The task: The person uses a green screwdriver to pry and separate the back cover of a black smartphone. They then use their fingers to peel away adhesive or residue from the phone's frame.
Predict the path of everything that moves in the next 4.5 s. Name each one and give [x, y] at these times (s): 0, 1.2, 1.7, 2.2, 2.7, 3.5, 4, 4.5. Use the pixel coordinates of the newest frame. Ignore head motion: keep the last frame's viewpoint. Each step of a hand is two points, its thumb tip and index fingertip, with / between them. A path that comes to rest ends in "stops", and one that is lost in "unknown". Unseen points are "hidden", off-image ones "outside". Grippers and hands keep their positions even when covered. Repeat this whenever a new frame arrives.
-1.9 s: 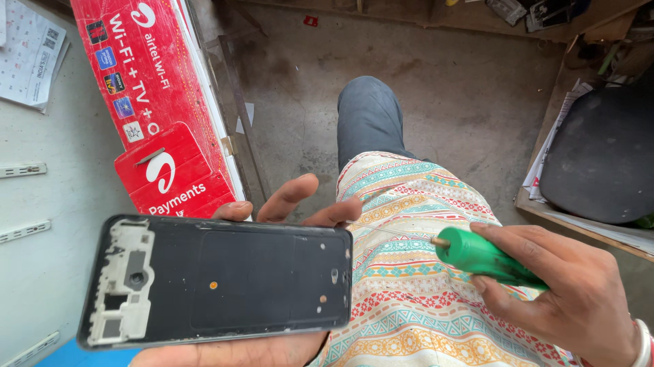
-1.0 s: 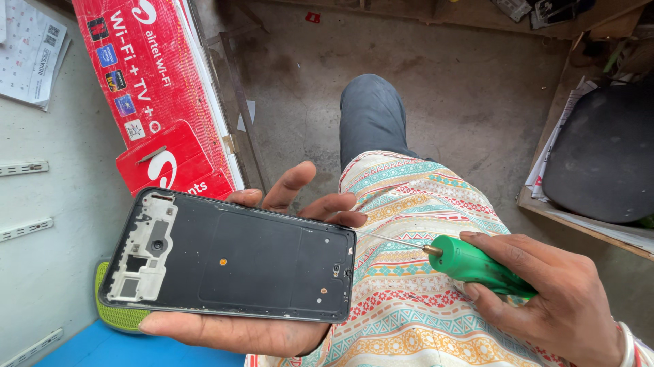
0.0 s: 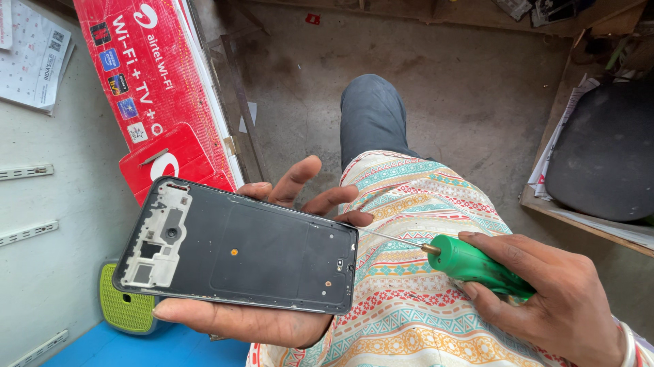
black smartphone frame: [237, 251] [252, 247] [230, 244] [228, 254] [252, 281] [301, 283] [321, 264] [308, 266]
green screwdriver: [468, 262] [465, 261] [473, 264] [475, 271] [466, 265] [454, 275] [447, 276] [446, 274]
left hand: [143, 317]/[256, 190] [163, 305]/[271, 180] [125, 314]/[242, 179] [135, 336]/[240, 183] [253, 228]/[262, 183] [294, 253]/[242, 238] [304, 249]/[252, 223] [239, 269]/[222, 217]
right hand: [471, 291]/[471, 236] [467, 289]/[465, 234] [477, 295]/[474, 240] [477, 299]/[474, 245] [475, 291]/[473, 238] [458, 306]/[454, 248] [452, 305]/[445, 253] [454, 301]/[446, 249]

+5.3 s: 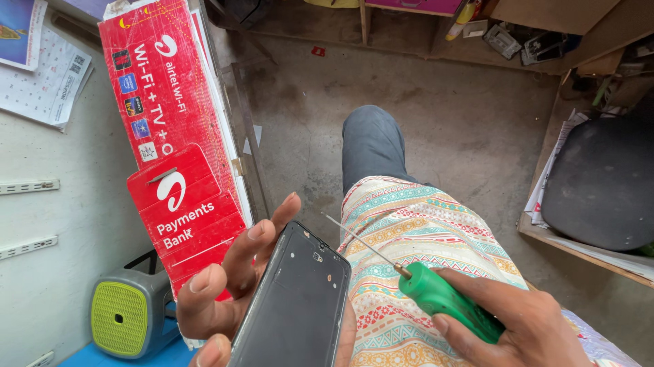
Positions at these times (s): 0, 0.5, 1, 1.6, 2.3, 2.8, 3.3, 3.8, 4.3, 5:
black smartphone frame: [293, 311] [284, 308] [268, 307] [255, 307] [290, 323] [296, 323] [298, 321] [297, 322] [296, 320] [240, 306]
green screwdriver: [439, 296] [450, 311] [451, 314] [452, 317] [453, 315] [450, 313] [450, 306] [448, 305] [446, 303] [443, 320]
left hand: [206, 343]/[213, 289] [203, 312]/[203, 280] [207, 281]/[187, 249] [152, 310]/[211, 229] [260, 302]/[287, 259] [270, 279]/[328, 240] [285, 282]/[324, 235] [328, 314]/[292, 272] [279, 276]/[308, 223] [141, 306]/[152, 237]
right hand: [444, 326]/[440, 274] [460, 343]/[451, 284] [461, 345]/[452, 285] [461, 349]/[452, 288] [463, 348]/[452, 285] [462, 344]/[450, 282] [459, 339]/[452, 279] [459, 338]/[450, 278] [456, 336]/[450, 277] [453, 351]/[441, 292]

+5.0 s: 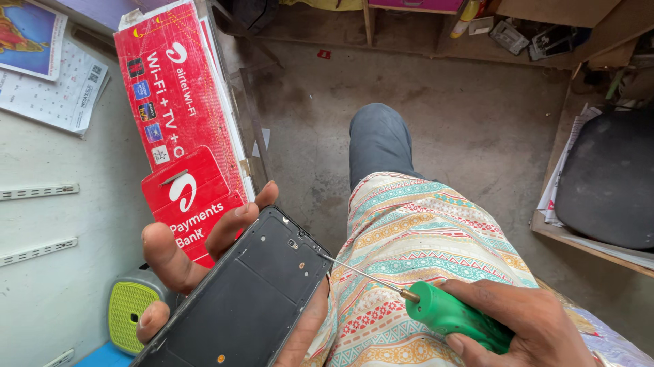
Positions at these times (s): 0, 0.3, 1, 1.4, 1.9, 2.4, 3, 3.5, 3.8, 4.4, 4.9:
black smartphone frame: [243, 306] [241, 308] [282, 317] [286, 317] [285, 315] [284, 313] [292, 315] [299, 313] [289, 317] [224, 307] [226, 306]
left hand: [148, 310]/[154, 242] [140, 324]/[148, 255] [236, 297]/[185, 294] [244, 292]/[178, 306] [243, 304]/[186, 310] [224, 307]/[195, 294] [243, 315]/[283, 268] [252, 287]/[309, 241] [245, 291]/[312, 240] [127, 301]/[186, 245] [131, 310]/[186, 262]
right hand: [459, 343]/[444, 285] [459, 340]/[445, 282] [460, 341]/[445, 279] [459, 340]/[444, 278] [456, 337]/[442, 276] [457, 338]/[443, 277] [453, 337]/[442, 277] [453, 333]/[441, 272] [451, 338]/[438, 279] [454, 340]/[436, 279] [450, 334]/[434, 278]

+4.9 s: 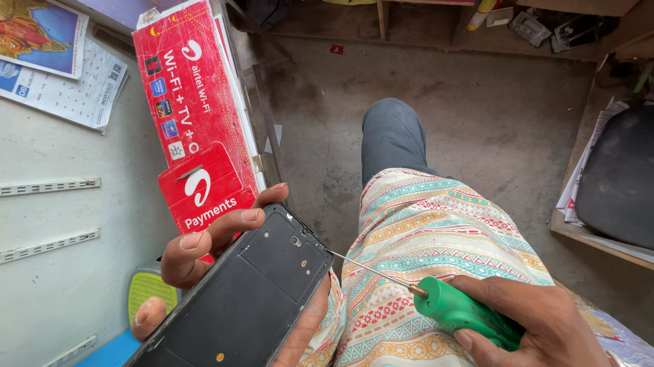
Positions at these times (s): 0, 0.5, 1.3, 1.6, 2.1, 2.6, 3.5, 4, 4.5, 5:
black smartphone frame: [240, 306] [271, 311] [291, 317] [293, 317] [294, 318] [273, 314] [300, 311] [304, 309] [311, 308] [311, 308]
green screwdriver: [456, 309] [456, 308] [455, 309] [457, 311] [458, 307] [458, 308] [452, 302] [451, 299] stops
left hand: [150, 308]/[201, 262] [193, 306]/[239, 263] [237, 293]/[276, 267] [240, 290]/[274, 265] [223, 306]/[272, 270] [209, 323]/[217, 284] [240, 334]/[239, 288] [222, 344]/[248, 291] [220, 347]/[250, 293] [230, 342]/[250, 291]
right hand: [468, 339]/[451, 281] [469, 339]/[454, 277] [468, 341]/[454, 279] [468, 341]/[454, 279] [469, 337]/[457, 277] [470, 338]/[459, 277] [464, 332]/[454, 274] [462, 329]/[454, 269] stops

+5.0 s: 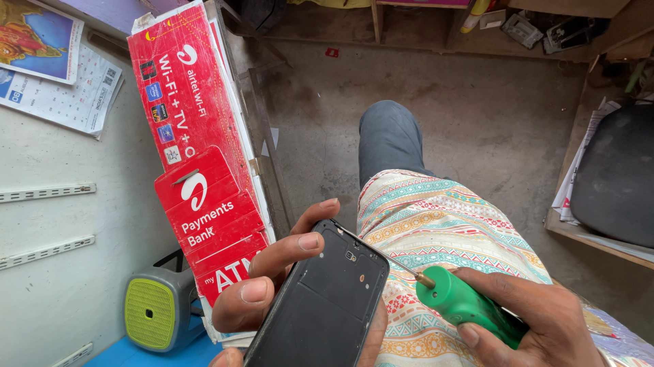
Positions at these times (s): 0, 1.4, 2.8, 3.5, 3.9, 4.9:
black smartphone frame: [321, 308] [292, 258] [314, 274] [331, 257] [353, 265] [330, 224]
green screwdriver: [458, 301] [470, 304] [471, 314] [500, 313] [542, 322] [482, 362]
left hand: [236, 339]/[259, 288] [191, 312]/[340, 188] [321, 258]/[364, 221] [296, 351]/[359, 207] [320, 352]/[377, 228] [273, 259]/[369, 186]
right hand: [471, 332]/[463, 273] [470, 328]/[467, 271] [473, 334]/[469, 272] [495, 331]/[495, 264] [525, 332]/[521, 262] [486, 346]/[483, 285]

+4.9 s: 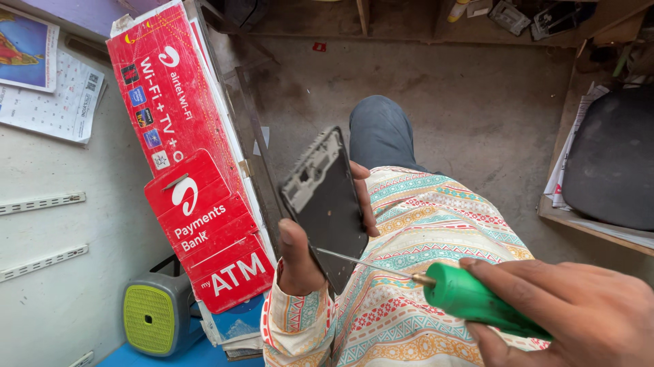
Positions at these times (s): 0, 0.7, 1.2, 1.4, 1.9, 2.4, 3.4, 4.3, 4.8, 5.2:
black smartphone frame: [326, 206] [328, 238] [273, 251] [252, 256] [205, 268] [146, 147] [218, 32] outside outside outside
green screwdriver: [472, 297] [608, 312] [596, 267] [566, 245] [453, 135] outside outside stops
left hand: [276, 232]/[360, 175] [230, 220]/[369, 208] [244, 233]/[386, 213] [239, 227]/[379, 209] [211, 214]/[342, 191] [136, 118]/[262, 91] outside outside outside outside
right hand: [485, 322]/[475, 261] [575, 330]/[538, 279] [586, 269]/[549, 252] [573, 248]/[546, 232] [440, 159]/[453, 115] [388, 9]/outside outside outside outside outside

